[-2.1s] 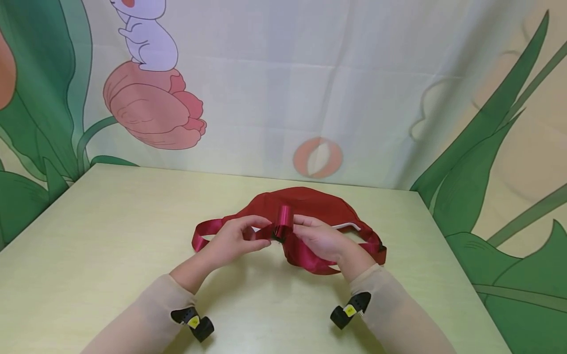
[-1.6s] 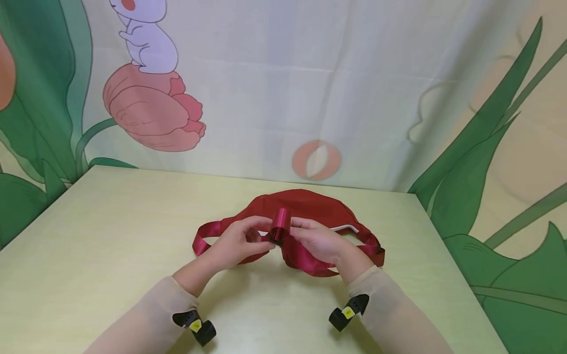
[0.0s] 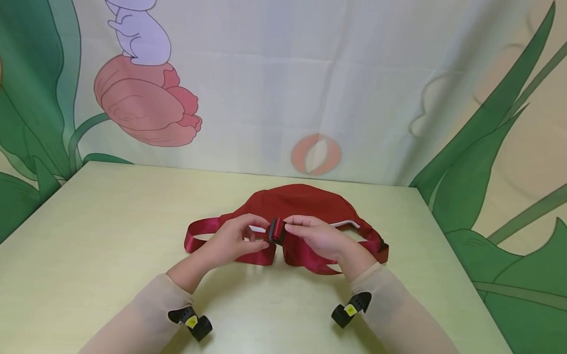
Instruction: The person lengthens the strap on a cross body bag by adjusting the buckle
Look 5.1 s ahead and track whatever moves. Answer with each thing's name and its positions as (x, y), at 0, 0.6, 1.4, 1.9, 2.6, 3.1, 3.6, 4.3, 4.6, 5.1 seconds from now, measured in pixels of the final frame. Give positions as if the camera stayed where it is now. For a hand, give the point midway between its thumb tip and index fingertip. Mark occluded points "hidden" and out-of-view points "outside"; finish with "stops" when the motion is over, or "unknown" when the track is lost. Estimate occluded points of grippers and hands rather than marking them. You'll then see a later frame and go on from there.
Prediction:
left hand: (271, 232) (258, 229) (271, 227) (277, 233) (281, 231) (279, 228) (282, 228) (273, 224) (260, 211) (255, 210)
right hand: (282, 225) (282, 226) (284, 225) (281, 227) (282, 226) (289, 228) (290, 226) (300, 239) (328, 247) (351, 241)

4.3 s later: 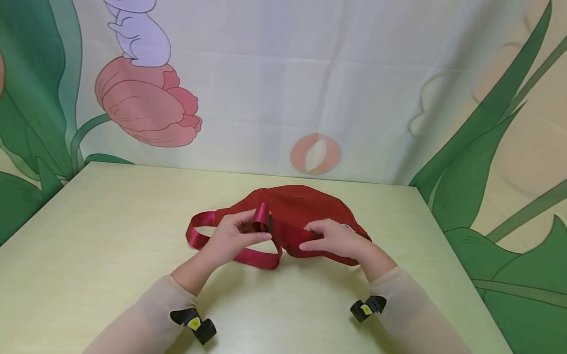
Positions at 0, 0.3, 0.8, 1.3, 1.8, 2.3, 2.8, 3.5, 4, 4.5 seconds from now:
left hand: (272, 223) (258, 210) (254, 209) (266, 224) (277, 232) (282, 233) (281, 230) stops
right hand: (298, 237) (327, 246) (349, 240) (343, 227) (288, 233) (285, 228) (289, 226) stops

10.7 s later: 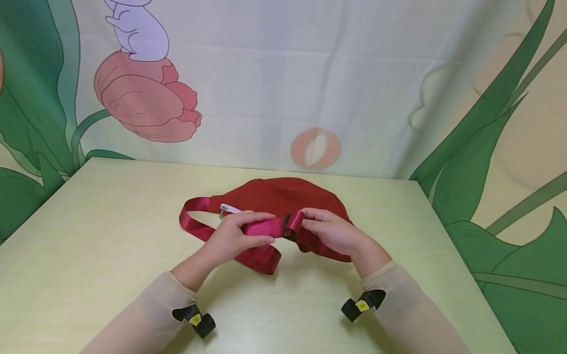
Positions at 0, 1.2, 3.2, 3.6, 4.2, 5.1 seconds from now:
left hand: (274, 224) (258, 224) (152, 202) (276, 225) (285, 237) (289, 230)
right hand: (292, 219) (295, 220) (314, 218) (292, 224) (296, 231) (293, 225)

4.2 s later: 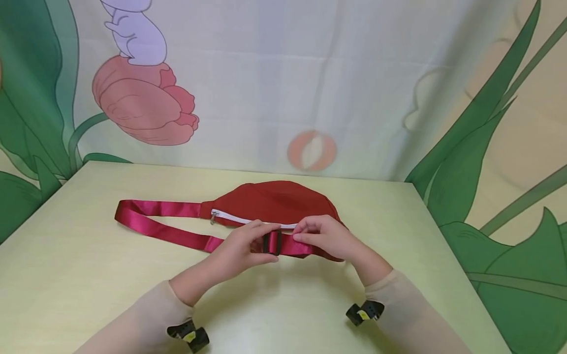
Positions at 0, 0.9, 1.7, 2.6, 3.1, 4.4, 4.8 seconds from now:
red cross body bag: (274, 206) (274, 205) (264, 200) stops
left hand: (281, 238) (285, 231) (269, 222) (285, 228) stops
right hand: (292, 233) (289, 226) (318, 238) (318, 218) (313, 227) (292, 227) (292, 227)

